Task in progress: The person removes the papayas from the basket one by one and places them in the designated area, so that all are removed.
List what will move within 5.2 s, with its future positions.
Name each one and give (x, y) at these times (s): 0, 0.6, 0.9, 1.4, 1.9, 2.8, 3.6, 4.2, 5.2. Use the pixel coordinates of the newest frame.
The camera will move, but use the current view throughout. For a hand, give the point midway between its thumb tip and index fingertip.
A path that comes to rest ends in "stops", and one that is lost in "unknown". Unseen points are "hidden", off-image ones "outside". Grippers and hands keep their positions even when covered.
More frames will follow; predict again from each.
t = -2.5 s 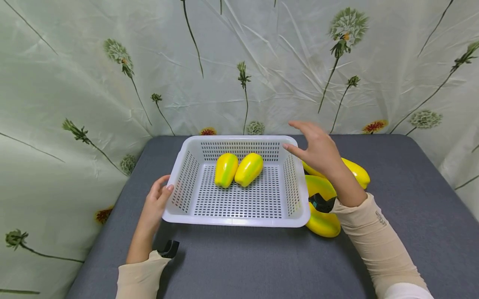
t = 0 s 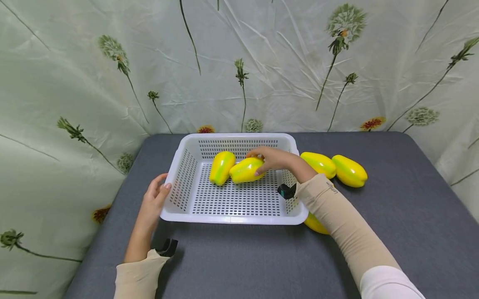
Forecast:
yellow-green papaya: (248, 170) (248, 166) (248, 165) (246, 156) (249, 150) (280, 158) (321, 172) (348, 184) (357, 193)
right hand: (249, 167) (248, 163) (249, 161) (248, 154) (252, 151) (284, 158) (328, 175) (354, 187) (363, 195)

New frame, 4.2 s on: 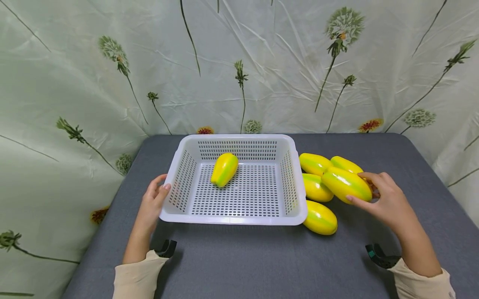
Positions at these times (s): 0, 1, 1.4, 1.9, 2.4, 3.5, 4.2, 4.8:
yellow-green papaya: (347, 185) (355, 194) (351, 195) stops
right hand: (353, 188) (361, 196) (356, 195) (357, 194) (359, 184) (315, 156) (258, 149) (235, 151)

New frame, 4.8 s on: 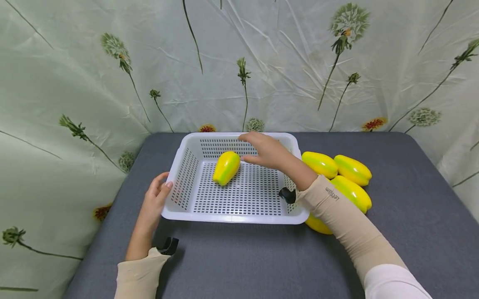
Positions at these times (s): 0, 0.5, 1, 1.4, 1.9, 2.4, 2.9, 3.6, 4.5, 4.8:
yellow-green papaya: (226, 168) (226, 168) (225, 167) (222, 166) (223, 166) (221, 162) (221, 157) (225, 156) (241, 154) (249, 153)
right hand: (237, 150) (229, 160) (227, 165) (224, 165) (224, 164) (225, 161) (225, 157) (231, 156) (250, 157) (258, 156)

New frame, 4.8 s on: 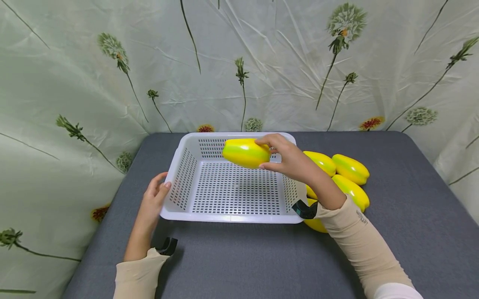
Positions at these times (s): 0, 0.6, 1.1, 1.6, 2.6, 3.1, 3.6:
yellow-green papaya: (247, 153) (267, 158) (286, 163) (301, 170) (338, 195) (347, 204) (348, 213)
right hand: (256, 156) (279, 162) (298, 169) (314, 176) (351, 203) (360, 213) (359, 221)

